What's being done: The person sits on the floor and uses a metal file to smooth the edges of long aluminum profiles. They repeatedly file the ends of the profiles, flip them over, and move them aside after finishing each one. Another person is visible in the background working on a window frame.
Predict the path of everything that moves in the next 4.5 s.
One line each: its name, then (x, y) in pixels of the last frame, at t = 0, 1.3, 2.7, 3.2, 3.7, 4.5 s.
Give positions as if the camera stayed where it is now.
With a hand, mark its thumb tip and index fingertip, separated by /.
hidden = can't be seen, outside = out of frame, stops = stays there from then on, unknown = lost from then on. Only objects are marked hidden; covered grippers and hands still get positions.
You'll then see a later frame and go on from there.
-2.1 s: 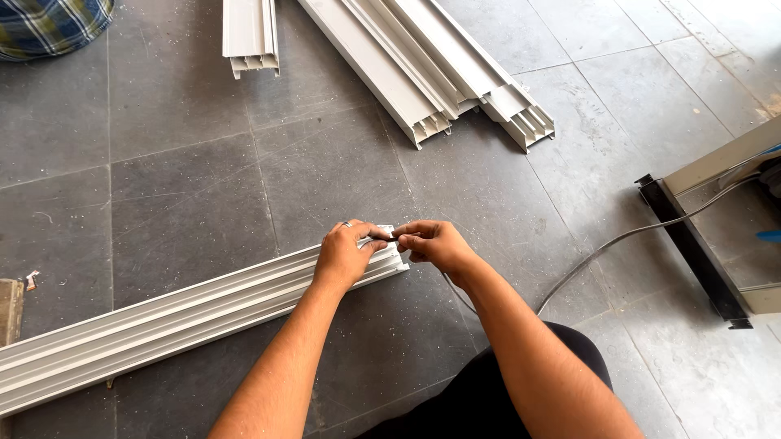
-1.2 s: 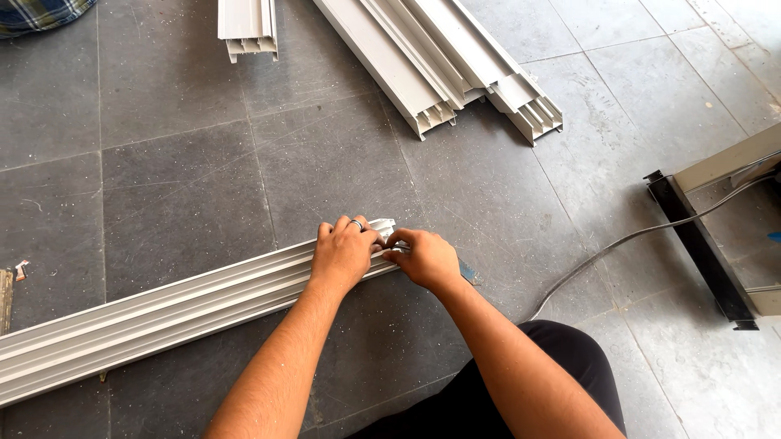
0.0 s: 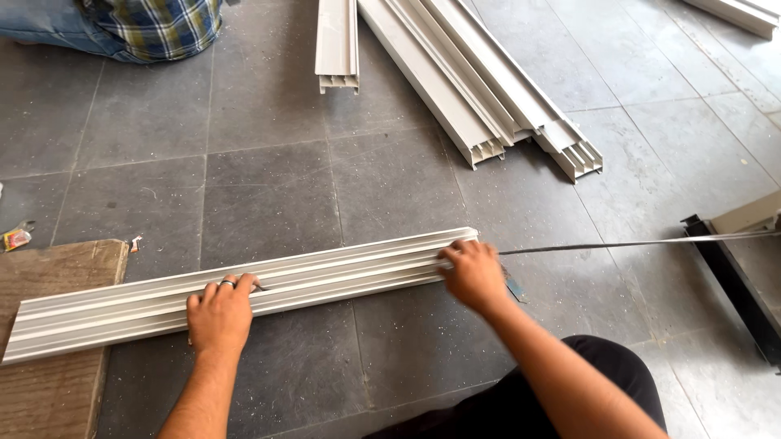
long white grooved profile: (250, 290) (401, 274) (427, 277) (445, 271) (445, 264) (256, 289)
long thin grey sealing strip: (598, 245) (662, 255) (259, 288) (283, 289) (648, 258) (557, 254)
left hand: (240, 290)/(249, 280) (249, 279)/(230, 274) (242, 290)/(240, 282) (263, 292)/(244, 286) (229, 301)/(196, 290) (221, 321)/(227, 273)
right hand: (437, 267)/(442, 256) (471, 275)/(469, 269) (283, 293)/(285, 286) (303, 289)/(309, 285) (410, 274)/(408, 268) (267, 297)/(258, 290)

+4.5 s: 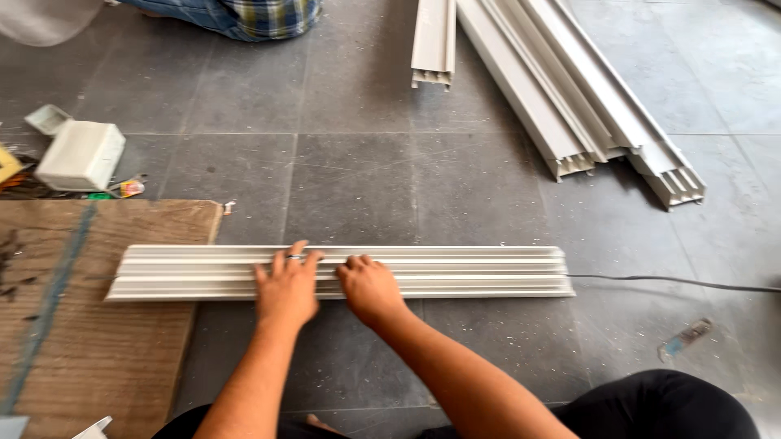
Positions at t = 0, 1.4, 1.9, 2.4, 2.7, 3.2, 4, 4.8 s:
long white grooved profile: (342, 272) (332, 275) (329, 273) (346, 264) (346, 266) (346, 263) (386, 256) (385, 260)
long thin grey sealing strip: (671, 279) (682, 314) (690, 313) (693, 299) (693, 299) (693, 299) (717, 321) (721, 295)
flat metal blade with blue end: (685, 339) (685, 339) (685, 339) (685, 339) (631, 329) (529, 309) (538, 253) (566, 275)
left hand: (307, 298)/(316, 253) (484, 293)/(466, 257) (483, 290)/(464, 256) (477, 282)/(459, 250) (479, 283)/(460, 248) (477, 275)/(468, 242) (548, 264)/(544, 262) (551, 248)/(544, 245)
right hand: (351, 281)/(343, 274) (558, 280)/(554, 280) (566, 279)/(564, 277) (672, 323)/(669, 330) (657, 302)/(650, 303) (530, 328)/(522, 322) (542, 271)/(539, 269) (556, 291)/(555, 287)

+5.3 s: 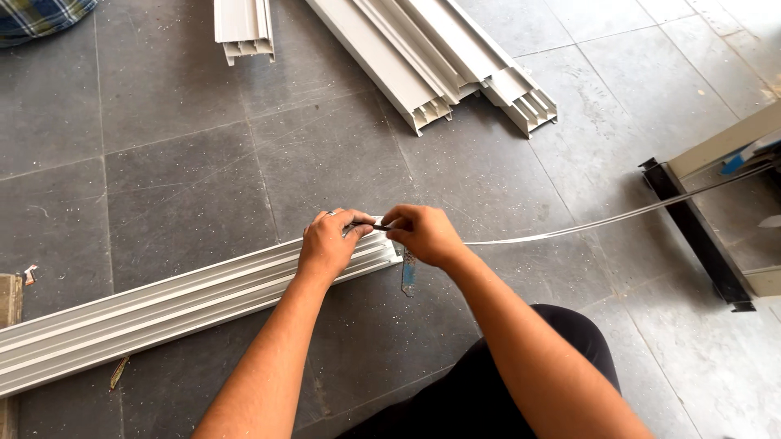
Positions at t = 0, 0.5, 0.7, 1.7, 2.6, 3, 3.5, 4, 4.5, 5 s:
long white grooved profile: (177, 309) (179, 304) (181, 302) (142, 330) (178, 323) (190, 322) (301, 309) (350, 304) (365, 287) (358, 290)
long thin grey sealing strip: (574, 229) (563, 220) (561, 221) (558, 229) (489, 247) (502, 245) (586, 260) (602, 248) (578, 239) (585, 243)
left hand: (372, 228)/(372, 221) (365, 229)/(364, 225) (364, 227)/(363, 223) (116, 317)/(130, 312) (117, 310)/(84, 313) (143, 317)/(115, 312) (156, 317)/(129, 313) (90, 335)/(54, 337) (162, 323)/(157, 315) (115, 338)/(83, 368)
right hand: (389, 233)/(386, 220) (383, 228)/(380, 224) (381, 228)/(377, 225) (402, 233)/(404, 224) (176, 315)/(174, 306) (184, 318)/(183, 310) (326, 286)/(319, 284) (377, 278)/(378, 274) (291, 294)/(281, 288) (306, 287)/(307, 278)

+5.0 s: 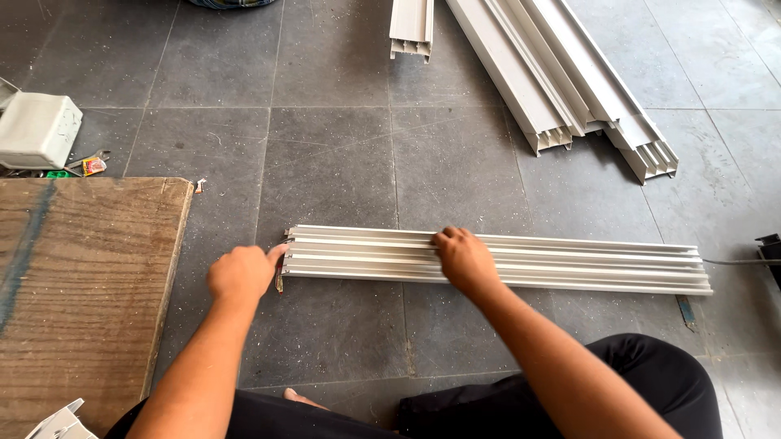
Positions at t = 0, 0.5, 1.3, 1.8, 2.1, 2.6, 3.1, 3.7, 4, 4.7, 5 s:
long white grooved profile: (491, 260) (403, 257) (291, 256) (316, 254) (321, 255) (315, 252) (290, 257) (341, 242) (345, 243) (363, 232) (366, 235)
long thin grey sealing strip: (738, 262) (643, 282) (719, 286) (744, 271) (736, 276) (699, 302) (724, 311) outside outside (763, 247) (756, 247)
flat metal blade with blue end: (686, 310) (686, 310) (686, 310) (686, 310) (686, 310) (686, 310) (686, 310) (680, 266) (590, 238) (537, 224) (537, 221)
left hand: (286, 246)/(253, 264) (346, 294)/(347, 223) (441, 270)/(418, 226) (449, 268)/(428, 231) (451, 268)/(430, 231) (447, 267)/(428, 230) (441, 268)/(420, 231) (440, 259)/(421, 226) (463, 236)/(449, 217) (528, 225)/(523, 223) (528, 225)/(524, 224)
right hand: (436, 249)/(435, 243) (395, 248)/(386, 239) (518, 240)/(515, 231) (533, 244)/(520, 235) (543, 246)/(532, 238) (571, 255)/(563, 243) (563, 247)/(562, 241) (674, 279)/(684, 280) (582, 249)/(570, 245) (525, 236)/(522, 233) (526, 236)/(523, 237)

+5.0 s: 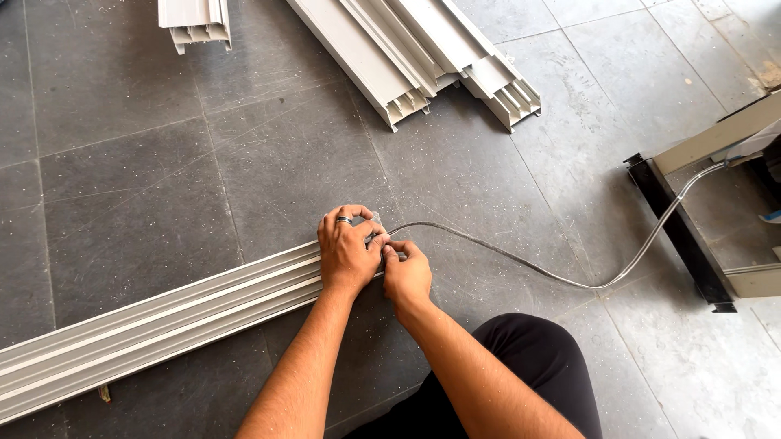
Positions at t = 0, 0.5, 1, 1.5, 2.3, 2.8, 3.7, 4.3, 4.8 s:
long white grooved profile: (165, 322) (166, 326) (168, 323) (169, 325) (171, 336) (80, 382) outside outside outside
long thin grey sealing strip: (574, 283) (575, 289) (584, 289) (584, 299) (580, 294) (531, 352) (531, 352) (531, 352) (524, 329)
flat metal blade with blue end: (382, 240) (392, 251) (385, 250) (388, 243) (411, 264) (405, 262) (394, 258) stops
left hand: (384, 237)/(380, 237) (384, 235)/(378, 232) (385, 234)/(378, 229) (383, 234)/(378, 229) (383, 233)/(362, 197) (167, 369)/(154, 290) outside outside (121, 351)/(87, 329)
right hand: (386, 249)/(387, 248) (398, 257)/(396, 253) (387, 260)/(387, 246) (392, 254)/(393, 238) (425, 267)/(425, 255) (421, 260)/(387, 268) (273, 332)/(225, 278) (285, 350)/(227, 297) (395, 242)/(402, 215)

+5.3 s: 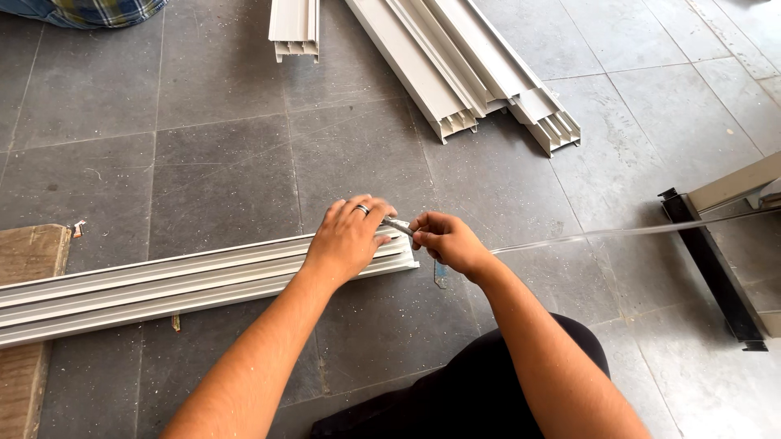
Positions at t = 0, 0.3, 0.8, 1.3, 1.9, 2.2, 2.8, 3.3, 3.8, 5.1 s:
long white grooved profile: (189, 283) (189, 283) (207, 272) (209, 270) (215, 268) (217, 271) (214, 272) (217, 271) (199, 274) (184, 284)
long thin grey sealing strip: (586, 234) (611, 237) (601, 241) (593, 240) (597, 242) (602, 246) (598, 249) (593, 247) (564, 237) (361, 310)
left hand: (389, 235)/(388, 208) (387, 230)/(385, 225) (392, 258)/(391, 252) (397, 257)/(397, 251) (403, 255)/(400, 246) (404, 255)/(404, 247) (392, 254)/(400, 256) (387, 253)/(395, 254) (314, 263)/(321, 266) (136, 304)/(120, 297)
right hand: (418, 236)/(411, 231) (423, 242)/(420, 235) (426, 259)/(419, 253) (425, 258)/(423, 255) (424, 260)/(420, 250) (417, 260)/(416, 248) (420, 265)/(420, 260) (414, 268)/(410, 258) (405, 260)/(411, 254) (205, 307)/(199, 298)

